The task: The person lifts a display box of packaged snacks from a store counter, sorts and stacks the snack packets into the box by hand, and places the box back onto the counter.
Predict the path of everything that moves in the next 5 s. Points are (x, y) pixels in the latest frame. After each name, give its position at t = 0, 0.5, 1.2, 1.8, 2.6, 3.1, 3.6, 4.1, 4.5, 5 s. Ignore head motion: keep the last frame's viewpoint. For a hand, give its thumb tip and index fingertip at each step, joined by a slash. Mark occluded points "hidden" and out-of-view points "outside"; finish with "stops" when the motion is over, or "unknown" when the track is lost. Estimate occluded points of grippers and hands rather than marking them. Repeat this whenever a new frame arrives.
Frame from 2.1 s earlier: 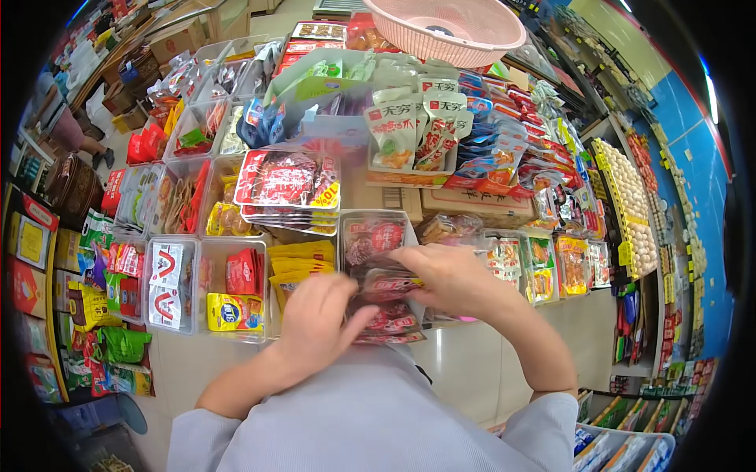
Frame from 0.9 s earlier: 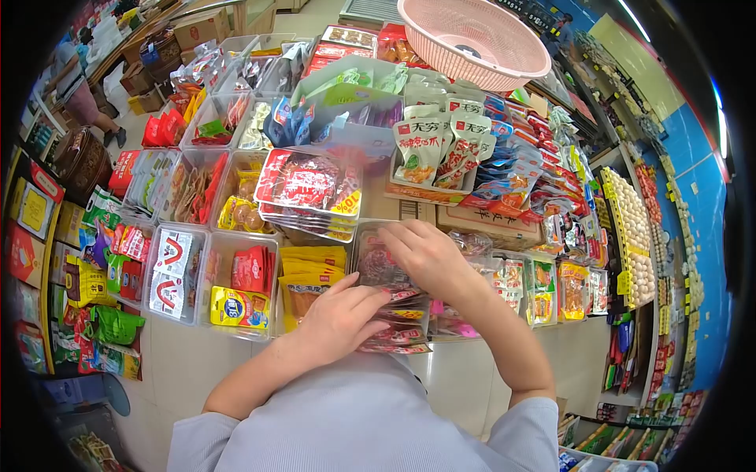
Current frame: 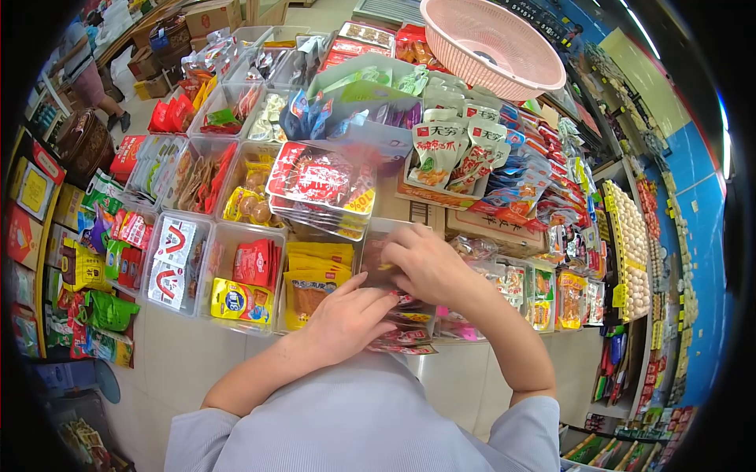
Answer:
stack of red snack packets with yellow corners: (385, 260) (389, 262) (390, 267) (401, 261) (490, 263) (399, 414) (413, 326) (384, 371) (371, 343) (377, 347)
row of red snack packets: (404, 324) (405, 323) (406, 322) (406, 321) (407, 318) (401, 291) stops
left hand: (391, 329)/(396, 299) (390, 330)/(397, 301) (391, 330)/(398, 301) (391, 330)/(397, 301) (394, 335)/(393, 282) (338, 364)/(438, 321) (370, 361)/(383, 282) (360, 396)/(358, 321) (357, 361)/(349, 299) (362, 366)/(351, 302)
right hand: (400, 275)/(389, 256) (405, 280)/(398, 246) (406, 276)/(395, 254) (432, 270)/(408, 244) (507, 304)/(516, 267) (471, 416)/(439, 424) (448, 283)/(443, 217) (423, 325)/(400, 292) (429, 327)/(438, 300) (411, 325)/(425, 335)

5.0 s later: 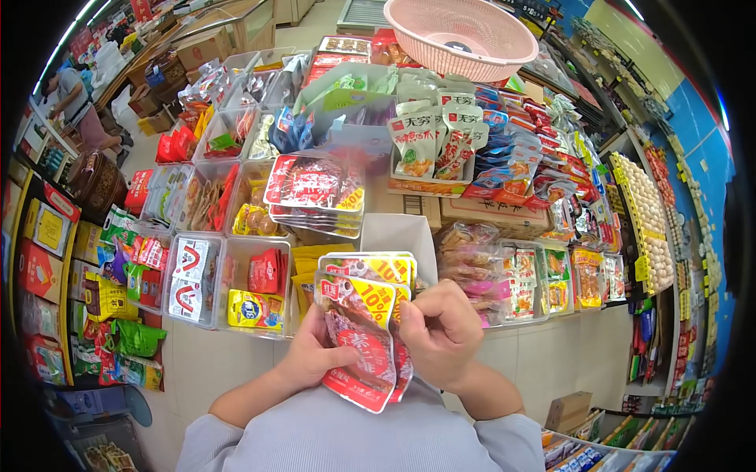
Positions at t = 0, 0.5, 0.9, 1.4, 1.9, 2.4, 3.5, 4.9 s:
stack of red snack packets with yellow corners: (364, 328) (352, 330) (355, 330) (356, 328) (376, 307) (386, 289) (399, 271) (396, 242)
left hand: (359, 352)/(348, 293) (359, 352)/(338, 297) (355, 367)/(333, 293) (361, 368)/(340, 303) (375, 351)/(360, 274) (385, 333)/(374, 260) (371, 276)/(400, 245) (380, 260)/(393, 219)
right hand: (396, 305)/(409, 313) (379, 307)/(393, 301) (378, 304)/(395, 299) (389, 301)/(387, 283) (405, 280)/(396, 226) (415, 313)/(405, 229) (439, 283)/(422, 264) (412, 251)/(402, 221)

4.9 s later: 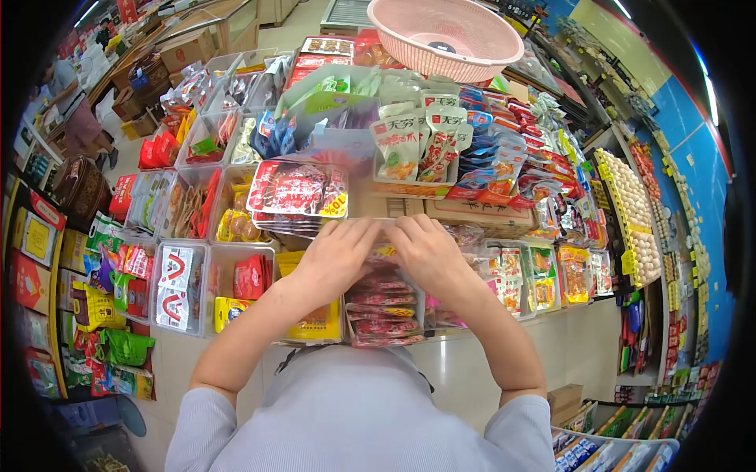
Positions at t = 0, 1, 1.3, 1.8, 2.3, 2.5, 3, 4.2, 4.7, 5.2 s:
left hand: (365, 265)/(376, 223) (353, 289)/(358, 271) (358, 282)/(359, 267) (352, 293)/(362, 277) (351, 286)/(353, 281) (363, 284)/(365, 278) (377, 293)/(372, 279) (371, 255)/(374, 246) (367, 253)/(372, 241) (369, 260)/(372, 244)
right hand: (397, 255)/(386, 225) (397, 265)/(391, 233) (402, 281)/(397, 270) (406, 262)/(405, 259) (408, 262)/(406, 259) (410, 261)/(406, 259) (407, 258)/(405, 257) (424, 237)/(422, 224) (408, 239)/(409, 231) (406, 242)/(406, 238)

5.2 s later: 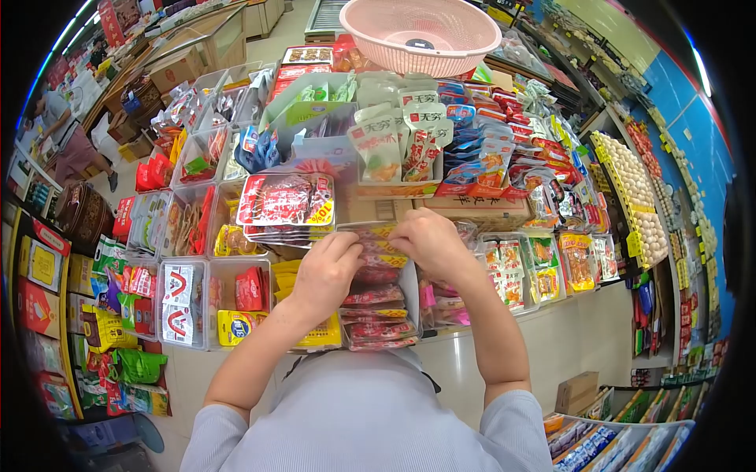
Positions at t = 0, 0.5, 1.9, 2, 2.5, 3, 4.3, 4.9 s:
row of red snack packets: (377, 315) (377, 315) (372, 320) (374, 319) (378, 314) (375, 314) (380, 310) (374, 300)
left hand: (358, 264)/(360, 248) (358, 264)/(359, 253) (358, 262)/(358, 251) (359, 265)/(358, 254) (342, 267)/(342, 250) (350, 306)/(356, 292) (360, 293)/(358, 281) (361, 289)/(357, 280)
right hand: (394, 244)/(395, 240) (393, 242)/(395, 238) (381, 312)/(367, 294) (382, 308)/(375, 296) (398, 293)/(385, 281) (386, 303)/(379, 283) (405, 292)/(410, 269) (395, 321)/(381, 298)

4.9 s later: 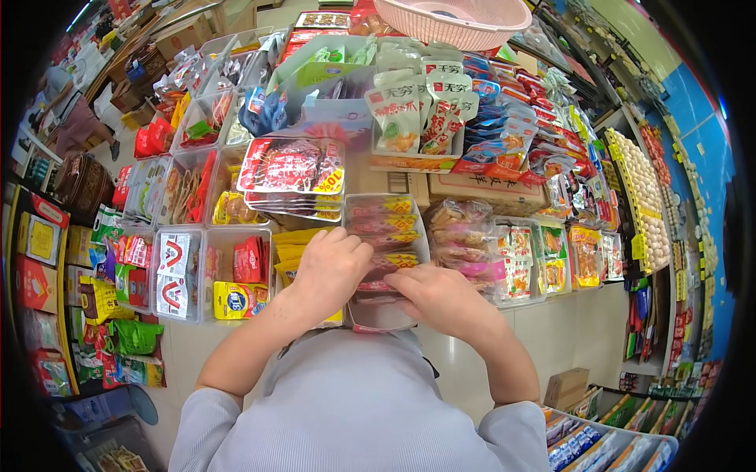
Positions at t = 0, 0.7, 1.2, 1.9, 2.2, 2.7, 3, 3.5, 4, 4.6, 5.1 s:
row of red snack packets: (382, 278) (379, 285) (378, 270) (379, 274) (386, 268) (395, 270) stops
left hand: (368, 266)/(364, 256) (371, 264)/(365, 254) (366, 250)/(375, 222) (366, 245)/(376, 213) (373, 288)/(373, 250) (378, 291)/(385, 232) (376, 294)/(386, 236) (385, 288)/(385, 222) (389, 286)/(383, 223) (385, 293)/(385, 228) (383, 294)/(384, 230)
right hand: (402, 303)/(390, 277) (403, 315)/(385, 291) (405, 303)/(395, 275) (401, 291)/(390, 248) (404, 277)/(402, 219) (409, 291)/(415, 222) (408, 293)/(410, 227) (406, 281)/(412, 202) (399, 289)/(397, 207) (397, 295)/(397, 224) (402, 269)/(413, 205)

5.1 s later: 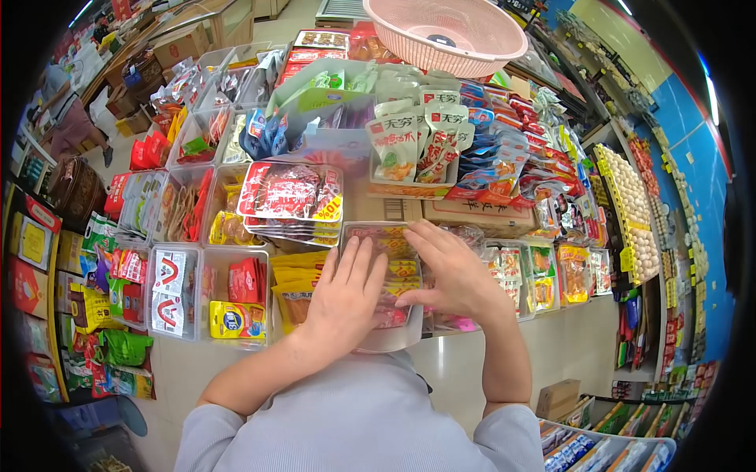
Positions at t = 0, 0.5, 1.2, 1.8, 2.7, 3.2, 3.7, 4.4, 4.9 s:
left hand: (380, 317)/(382, 258) (380, 315)/(382, 253) (380, 316)/(384, 254) (380, 318)/(387, 253) (379, 313)/(389, 246) (380, 314)/(385, 236) (370, 316)/(389, 246) (374, 306)/(393, 253) (374, 311)/(389, 253)
right hand: (399, 295)/(410, 234) (418, 239)/(411, 233) (415, 241)/(412, 236) (415, 236)/(413, 228) (388, 261)/(396, 223) (388, 303)/(393, 234) (394, 303)/(403, 241) (397, 309)/(406, 256) (396, 311)/(403, 259)

